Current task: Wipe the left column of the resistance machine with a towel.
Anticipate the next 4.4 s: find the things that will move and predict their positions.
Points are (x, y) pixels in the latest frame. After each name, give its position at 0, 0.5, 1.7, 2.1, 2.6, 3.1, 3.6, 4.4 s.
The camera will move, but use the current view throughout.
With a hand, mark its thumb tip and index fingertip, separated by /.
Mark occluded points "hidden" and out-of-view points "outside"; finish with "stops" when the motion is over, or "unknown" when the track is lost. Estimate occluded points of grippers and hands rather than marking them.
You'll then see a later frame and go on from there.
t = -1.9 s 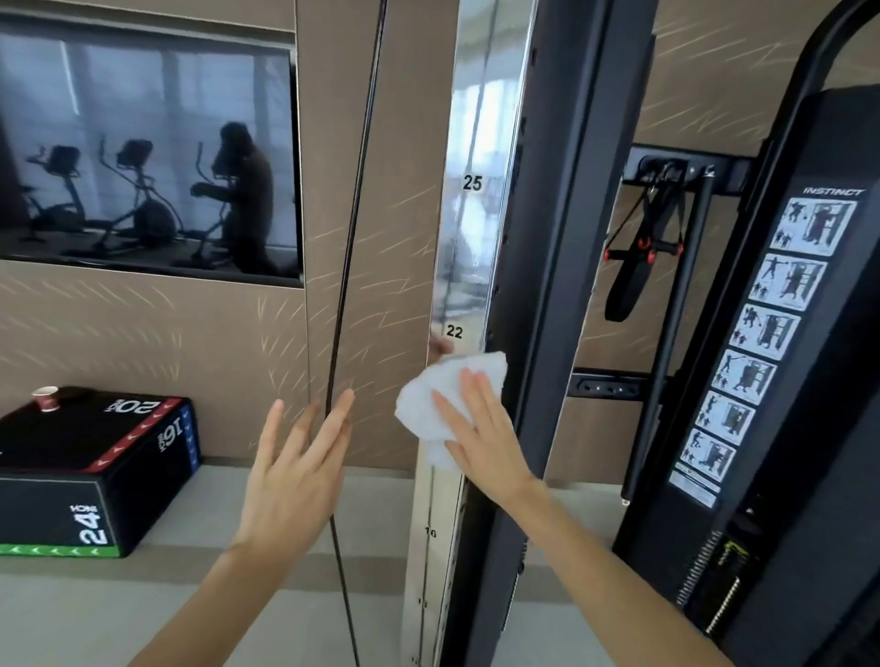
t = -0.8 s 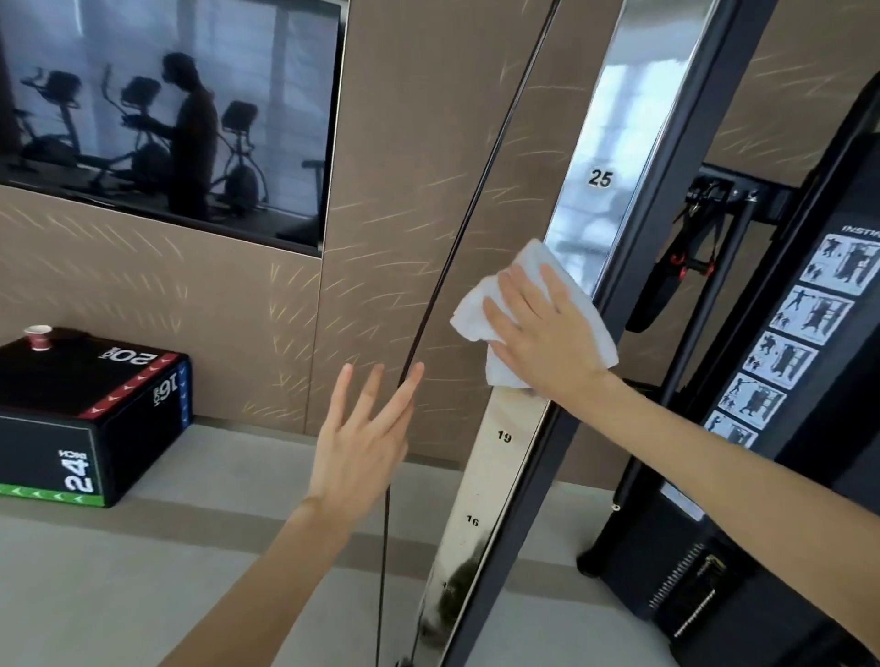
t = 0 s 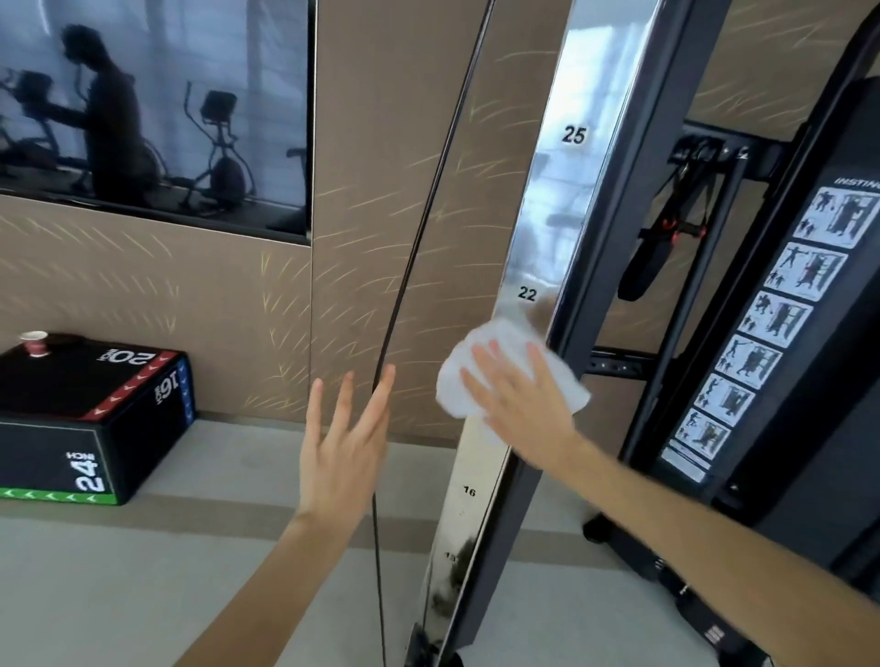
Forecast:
white towel: (506, 374) (500, 369) (469, 473) (478, 431) (467, 444) (463, 458) (467, 432) (466, 466)
left hand: (352, 442)/(361, 407) (355, 480)/(360, 443) (363, 514)/(378, 475) (366, 507)/(371, 464) (371, 496)/(370, 471) (378, 482)/(374, 459) (369, 476)/(368, 452) (350, 500)/(359, 462)
right hand: (492, 406)/(468, 364) (481, 385)/(472, 346) (448, 483)/(443, 454) (458, 436)/(463, 403) (451, 448)/(455, 413) (436, 463)/(450, 435) (438, 431)/(469, 418) (462, 474)/(451, 446)

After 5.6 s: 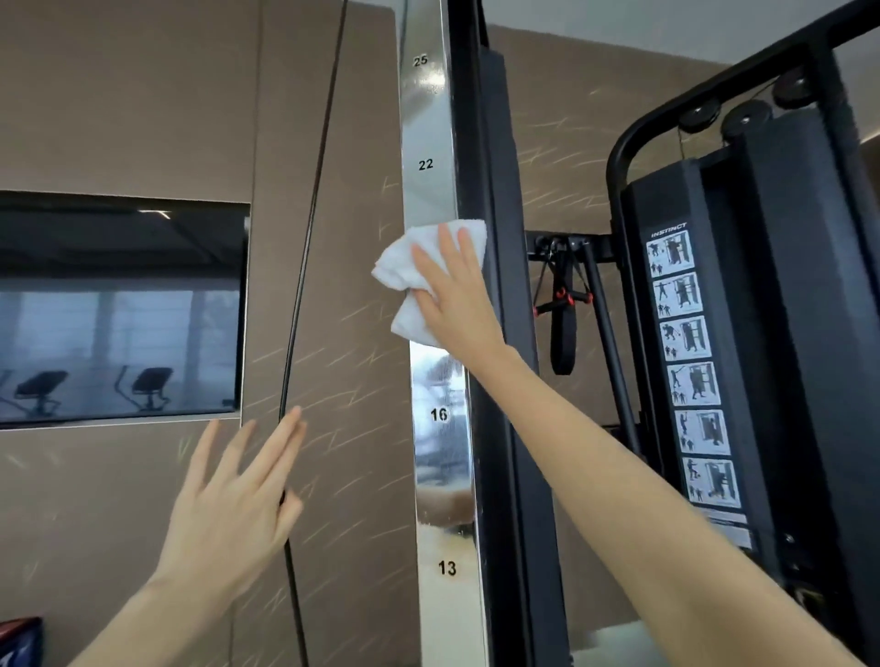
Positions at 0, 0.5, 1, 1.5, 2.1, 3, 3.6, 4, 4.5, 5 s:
white towel: (429, 275) (431, 246) (443, 380) (445, 447) (448, 502) (431, 512) (441, 537) (433, 506) (439, 499) (436, 442)
left hand: (285, 488)/(285, 437) (302, 490)/(301, 439) (307, 492)/(299, 445) (317, 546)/(313, 490) (320, 596)/(320, 534) (325, 657)/(317, 582) outside/(305, 599) outside/(300, 602) outside/(299, 609) outside/(308, 584)
right hand: (426, 282)/(422, 248) (426, 245)/(426, 206) (444, 390)/(434, 346) (445, 458)/(436, 404) (442, 518)/(433, 465) (416, 533)/(413, 477) (400, 565)/(426, 535) (399, 529)/(422, 498) (435, 516)/(424, 470) (425, 446)/(420, 408)

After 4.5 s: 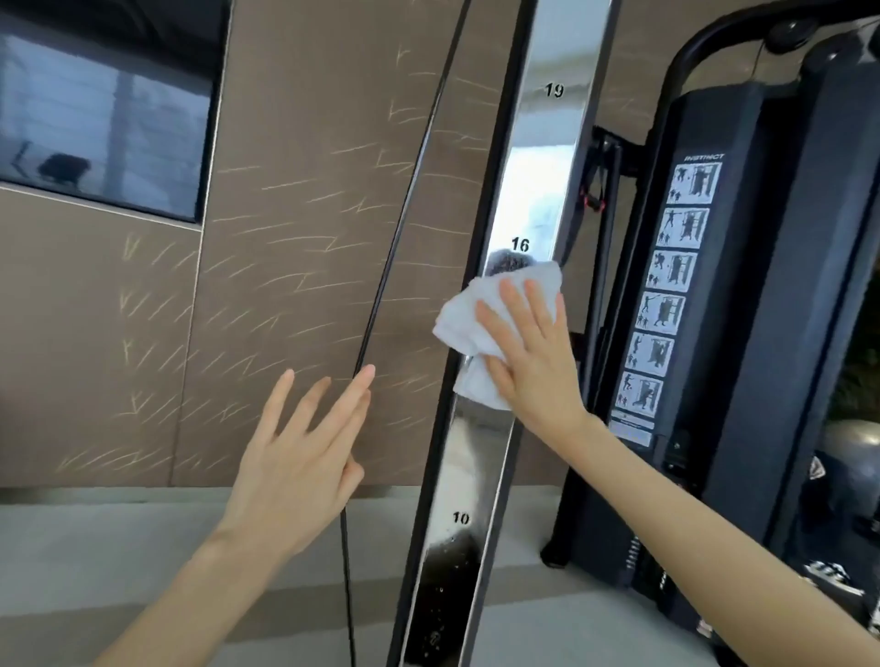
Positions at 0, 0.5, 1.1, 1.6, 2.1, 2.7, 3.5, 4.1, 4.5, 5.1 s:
white towel: (498, 327) (508, 273) (520, 223) (535, 144) (488, 463) (474, 513) (486, 440) (462, 438) (441, 585) (441, 581)
left hand: (344, 442)/(342, 394) (356, 445)/(354, 374) (359, 442)/(362, 372) (412, 349)/(395, 290) (383, 462)/(365, 403) (369, 533)/(363, 467) (347, 553)/(358, 482) (337, 578)/(335, 517) (334, 582)/(339, 514) (331, 585)/(331, 525)
right hand: (490, 341)/(489, 298) (499, 273)/(497, 235) (520, 229)/(519, 186) (538, 154)/(529, 124) (480, 485)/(484, 436) (466, 533)/(478, 479) (446, 444)/(474, 395) (429, 445)/(435, 401) (409, 612)/(426, 567) (422, 603)/(404, 556)

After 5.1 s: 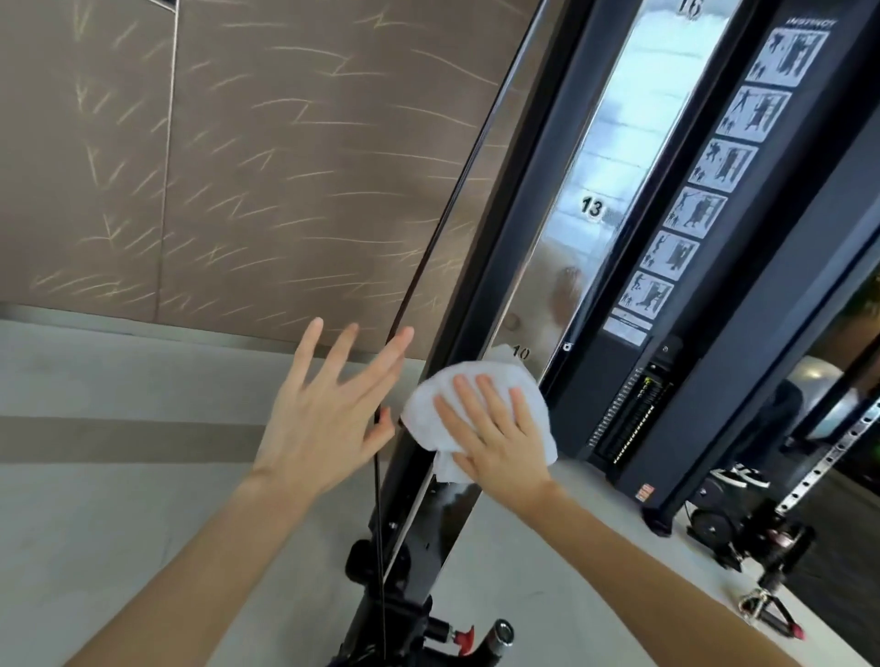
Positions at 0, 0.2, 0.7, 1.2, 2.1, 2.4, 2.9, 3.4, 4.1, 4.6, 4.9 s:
white towel: (478, 413) (507, 348) (494, 381) (528, 301) (492, 411) (606, 191) (532, 359) (518, 383) (470, 438) (485, 412) (443, 502)
left hand: (381, 397)/(381, 341) (377, 395)/(380, 341) (378, 391)/(375, 347) (383, 393)/(383, 345) (387, 394)/(384, 348) (408, 399)/(394, 350) (413, 363)/(409, 313) (415, 407)/(405, 357) (385, 481)/(390, 423) (375, 496)/(382, 439) (372, 495)/(379, 439)
right hand: (456, 430)/(444, 386) (494, 366)/(485, 321) (474, 396)/(467, 354) (499, 319)/(508, 269) (491, 424)/(486, 381) (591, 202)/(609, 152) (525, 375)/(533, 321) (506, 403)/(522, 351) (444, 452)/(450, 408) (463, 423)/(471, 381) (431, 515)/(413, 482)

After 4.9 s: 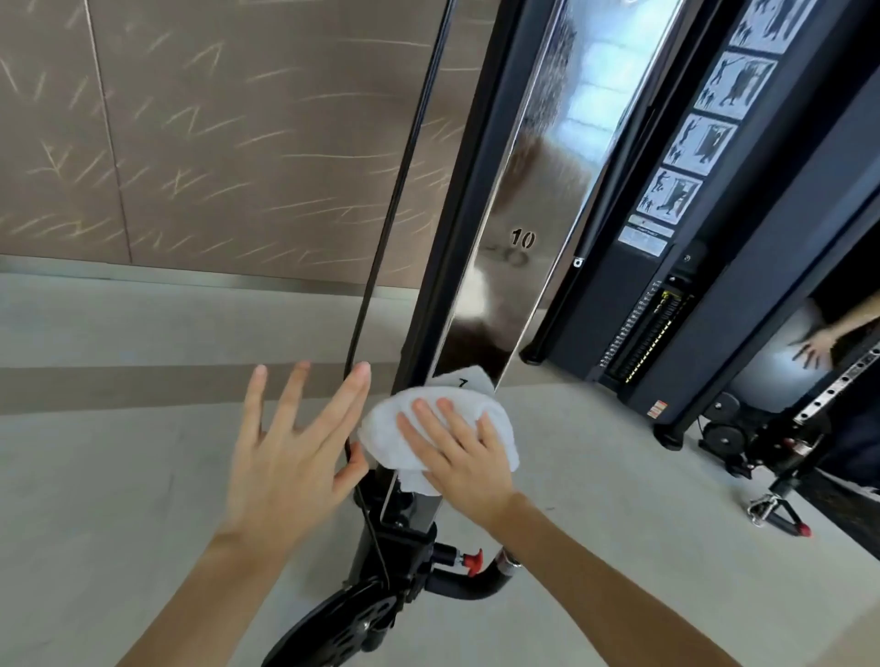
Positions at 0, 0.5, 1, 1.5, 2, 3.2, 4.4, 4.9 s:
white towel: (439, 430) (488, 289) (446, 407) (445, 411) (476, 306) (479, 347) (416, 494) (436, 419)
left hand: (350, 428)/(351, 362) (345, 439)/(345, 365) (342, 442)/(343, 371) (345, 432)/(350, 365) (346, 424)/(348, 360) (352, 421)/(352, 364) (351, 487)/(358, 430) (346, 492)/(361, 437)
right hand: (427, 445)/(402, 411) (434, 298)/(453, 262) (426, 416)/(409, 378) (409, 429)/(404, 384) (437, 325)/(449, 270) (463, 369)/(464, 314) (406, 507)/(389, 476) (393, 425)/(404, 389)

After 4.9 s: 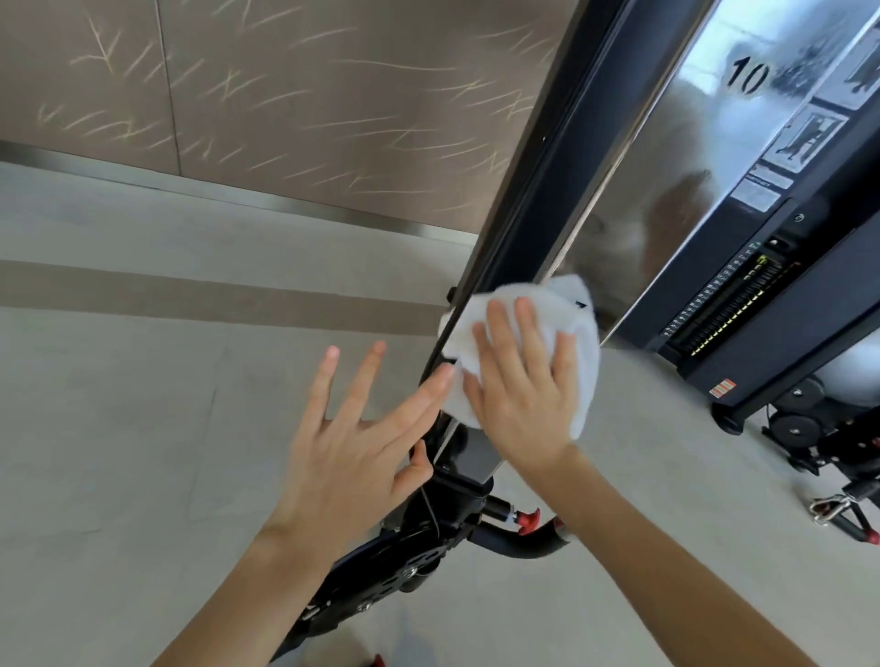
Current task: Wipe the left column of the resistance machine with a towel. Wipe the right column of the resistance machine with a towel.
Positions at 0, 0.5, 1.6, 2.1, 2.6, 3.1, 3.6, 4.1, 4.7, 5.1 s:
white towel: (523, 355) (481, 441) (481, 446) (704, 124) (511, 444) outside hidden hidden hidden hidden
left hand: (411, 426)/(440, 362) (410, 425)/(434, 363) (413, 415)/(440, 352) (417, 420)/(430, 355) (426, 437)/(437, 372) (863, 660)/(771, 427) unknown
right hand: (470, 356)/(485, 315) (451, 450)/(438, 406) (475, 452)/(486, 421) (640, 151)/(697, 81) (507, 464)/(508, 420) outside unknown

